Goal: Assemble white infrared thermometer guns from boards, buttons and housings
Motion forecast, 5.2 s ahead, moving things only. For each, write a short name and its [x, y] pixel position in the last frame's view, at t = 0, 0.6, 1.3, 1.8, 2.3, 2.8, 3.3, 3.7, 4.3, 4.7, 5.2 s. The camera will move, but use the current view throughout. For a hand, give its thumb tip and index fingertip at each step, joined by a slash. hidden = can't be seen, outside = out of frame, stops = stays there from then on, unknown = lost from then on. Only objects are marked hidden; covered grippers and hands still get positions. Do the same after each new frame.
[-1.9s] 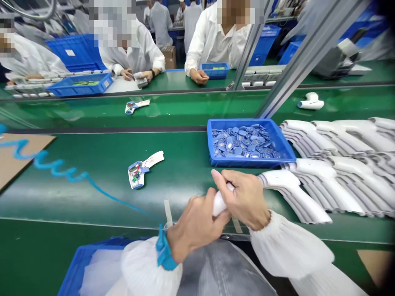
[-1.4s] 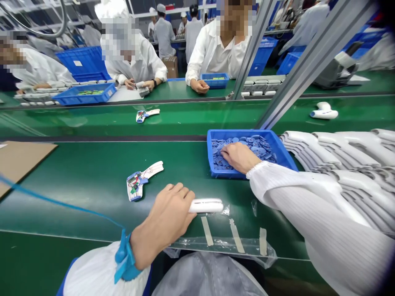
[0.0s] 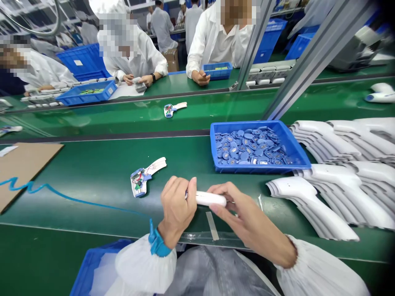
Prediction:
white thermometer gun: [202, 199] [192, 208] [199, 221] [179, 217] [169, 102] stops
thermometer body with circuit board: [173, 109] [173, 109] [173, 109] [173, 109] [217, 105] [203, 99] [197, 202] [206, 214] [169, 185] [197, 199] [208, 204]
white housing half: [304, 195] [304, 195] [304, 195] [304, 195] [304, 195] [304, 195] [304, 195] [304, 195] [304, 195] [291, 188] [266, 208]
small blue cap: [215, 202] [217, 225] hidden hidden hidden hidden hidden hidden hidden hidden hidden
left hand: [193, 180]/[194, 195] [173, 174]/[178, 192] [226, 220]/[212, 201] [205, 179]/[194, 203] [161, 116]/[159, 123] [183, 123]/[184, 131] [213, 206]/[210, 199] [213, 213]/[220, 208] [175, 188]/[171, 184] [192, 196]/[193, 192] [208, 193]/[213, 201]
right hand: [214, 202]/[212, 199] [204, 200]/[198, 221] [214, 223]/[207, 211] [203, 219]/[215, 234] [219, 112]/[221, 109] [205, 113]/[205, 111] [214, 204]/[208, 200] [220, 207]/[220, 216] [228, 200]/[231, 197] [273, 202]/[277, 189] [278, 224]/[273, 203]

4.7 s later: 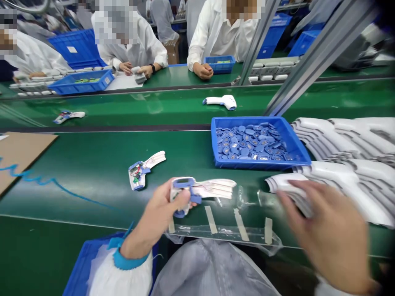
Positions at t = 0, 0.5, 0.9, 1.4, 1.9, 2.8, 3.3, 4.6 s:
thermometer body with circuit board: [197, 192] [208, 198] [208, 204] [207, 221] [210, 221] [188, 191] [210, 194] [198, 182]
white housing half: [290, 184] [264, 204] [210, 210] [211, 218] [212, 220] hidden hidden hidden
left hand: [192, 189]/[192, 186] [209, 186]/[213, 195] [212, 205]/[211, 198] [218, 225]/[221, 213] [222, 224]/[214, 222] [192, 178]/[191, 185] [212, 183]/[209, 186] [205, 184]/[210, 178]
right hand: [273, 197]/[277, 184] [277, 218]/[274, 197] [214, 212]/[215, 195] [210, 184]/[222, 210] [216, 184]/[219, 204] [221, 153]/[220, 150] [215, 150]/[217, 146] [205, 179]/[200, 169]

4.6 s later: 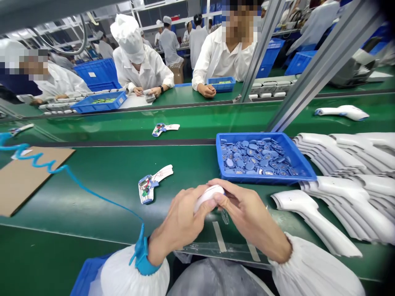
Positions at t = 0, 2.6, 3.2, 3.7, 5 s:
thermometer body with circuit board: [209, 197] [201, 110] stops
thermometer body with circuit board: [164, 129] [220, 122] [234, 226] [236, 220] [222, 207]
left hand: [213, 199]/[217, 192] [220, 118]/[219, 120] [239, 235]/[229, 218] [233, 226]/[242, 221] [223, 201]/[225, 207]
right hand: [213, 194]/[208, 183] [273, 217]/[266, 202] [248, 213]/[240, 211] [243, 217]/[241, 218] unknown

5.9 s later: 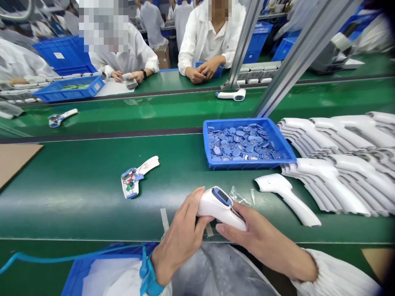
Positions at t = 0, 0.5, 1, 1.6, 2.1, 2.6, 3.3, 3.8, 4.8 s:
thermometer body with circuit board: [220, 206] [214, 211] [231, 225] [229, 211] [220, 209] [188, 198] [200, 179] [209, 186] [188, 204]
white housing half: [220, 211] [212, 215] [229, 229] [228, 213] hidden hidden hidden hidden hidden
left hand: [208, 214]/[206, 190] [224, 229]/[224, 224] [234, 232]/[235, 217] [236, 227]/[225, 217] [213, 217]/[214, 207] [193, 181]/[193, 186] [206, 186]/[205, 175] [203, 183]/[202, 188] [177, 166]/[175, 185]
right hand: [217, 222]/[218, 220] [204, 192]/[218, 211] [220, 191]/[231, 217] [232, 182]/[231, 193] [213, 151]/[217, 150] [215, 146]/[217, 143] [217, 170]/[207, 168] [221, 184]/[214, 177] [189, 205]/[191, 214]

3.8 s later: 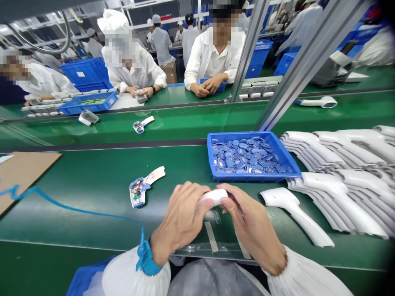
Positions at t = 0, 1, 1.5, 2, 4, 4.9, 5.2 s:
thermometer body with circuit board: [213, 197] [193, 215] [196, 118] [241, 130] stops
thermometer body with circuit board: [143, 124] [143, 124] [143, 124] [180, 108] [207, 212] [184, 222] [184, 227]
white housing half: [293, 208] [293, 208] [293, 208] [293, 208] hidden [195, 216] [201, 216]
left hand: [208, 195]/[206, 199] [183, 177]/[181, 196] [171, 119]/[168, 132] [181, 110]/[180, 114] [208, 202]/[212, 208] [204, 222]/[206, 217] [210, 222]/[208, 212]
right hand: [224, 196]/[218, 189] [194, 216]/[196, 226] [232, 217]/[227, 202] unknown

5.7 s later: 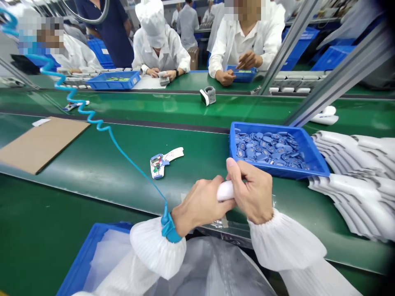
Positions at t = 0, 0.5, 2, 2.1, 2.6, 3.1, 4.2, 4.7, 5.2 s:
thermometer body with circuit board: [226, 191] [228, 197] [215, 191] [216, 193] [222, 180] [224, 194] [210, 190] [198, 107] [198, 107]
thermometer body with circuit board: [75, 105] [75, 105] [75, 105] [75, 105] [75, 105] [75, 105] [75, 105] [75, 105] [170, 100]
small blue cap: hidden hidden [230, 161] [231, 162] hidden hidden [242, 193] hidden hidden
left hand: [236, 202]/[229, 191] [222, 201]/[223, 190] [228, 170]/[226, 184] [228, 172]/[227, 183] [230, 181]/[230, 178] [221, 170]/[212, 187] [207, 175]/[203, 175] [171, 109]/[167, 109] [166, 109]/[160, 114]
right hand: [228, 163]/[231, 185] [248, 148]/[246, 148] [236, 164]/[228, 159] [237, 166]/[231, 161] [239, 174]/[230, 168] [227, 192]/[228, 204] [243, 204]/[235, 191] unknown

